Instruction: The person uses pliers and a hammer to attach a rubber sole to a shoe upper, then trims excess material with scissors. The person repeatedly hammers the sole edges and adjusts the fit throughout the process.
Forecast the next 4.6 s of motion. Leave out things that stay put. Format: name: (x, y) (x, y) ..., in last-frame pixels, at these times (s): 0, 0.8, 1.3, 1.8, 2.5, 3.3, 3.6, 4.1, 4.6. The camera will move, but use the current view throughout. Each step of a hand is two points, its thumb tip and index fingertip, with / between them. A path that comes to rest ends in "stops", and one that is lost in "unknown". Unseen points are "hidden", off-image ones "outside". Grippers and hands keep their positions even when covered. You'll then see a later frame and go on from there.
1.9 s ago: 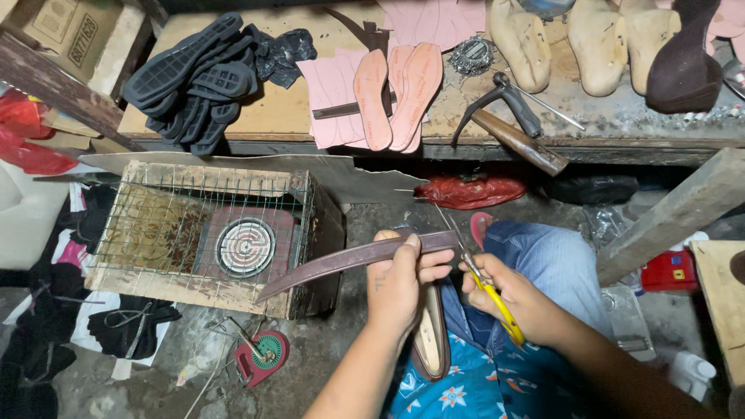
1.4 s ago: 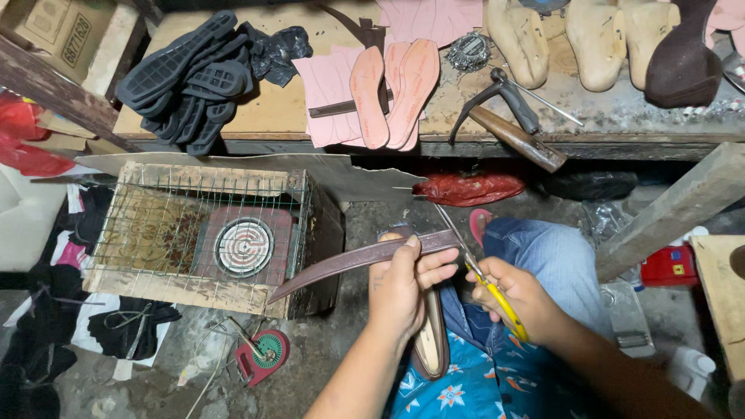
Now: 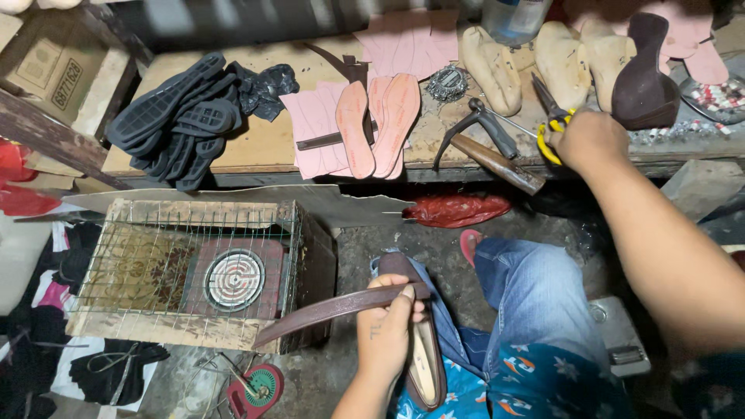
brown leather strap: (340, 306) (384, 270) (388, 287) (413, 299) (443, 326) (472, 347) (470, 314) hidden hidden
brown shoe on wooden last: (421, 343) (421, 343) (421, 343) (421, 343) (429, 344) (466, 363) (465, 337) (488, 311) (478, 318)
left hand: (409, 290)/(405, 279) (459, 296)/(455, 292) (347, 277)/(360, 288) (379, 326)/(387, 326) (401, 327)/(405, 325) (432, 330)/(474, 321) (435, 314)/(435, 275) (466, 316)/(448, 254) (470, 321)/(443, 262)
right hand: (543, 135)/(575, 126) (420, 286)/(414, 280) (458, 292)/(461, 300) (454, 315)/(447, 323) (481, 320)/(469, 326) (489, 325)/(469, 299) (495, 311)/(479, 287) (503, 290)/(496, 278) (465, 264)/(459, 260)

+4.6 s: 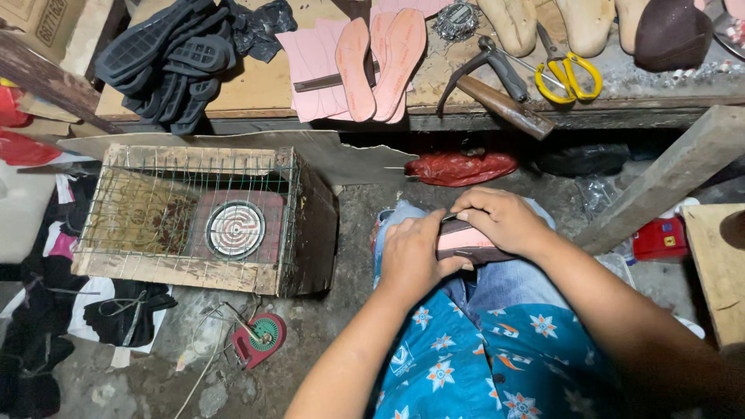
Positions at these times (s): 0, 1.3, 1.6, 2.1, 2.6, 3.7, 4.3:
wooden-handled hammer: (494, 101) (494, 101) (494, 101) (494, 101) (494, 101) (498, 98) (510, 233)
left hand: (468, 270)/(443, 212) (468, 263)/(452, 240) (468, 262)/(458, 246) (459, 258)/(448, 250) (460, 260)/(446, 232) (465, 264)/(455, 231) (452, 251)/(445, 202)
right hand: (466, 215)/(460, 211) (473, 250)/(462, 235) (475, 244)/(463, 235) (487, 240)/(467, 232) (473, 260)/(465, 241) (506, 122)/(522, 93) (520, 268)/(516, 244)

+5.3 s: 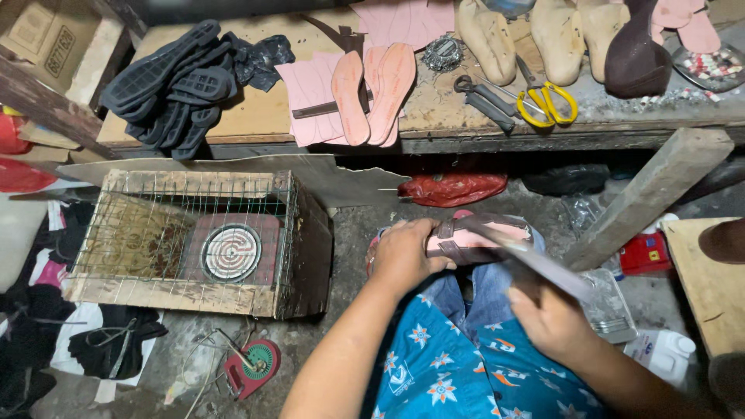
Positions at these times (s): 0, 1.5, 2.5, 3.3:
brown leather strap: (448, 242) (448, 264) (410, 220) (413, 244)
brown shoe on wooden last: (475, 240) (448, 268) (428, 234) (431, 253)
wooden-handled hammer: (524, 254) (542, 113) stops
left hand: (452, 270)/(439, 228) (403, 257)/(470, 269) (390, 234)/(430, 216) (352, 232)/(374, 221)
right hand: (505, 289)/(508, 276) (474, 193)/(452, 180) (458, 293)/(463, 246) (475, 292)/(470, 246)

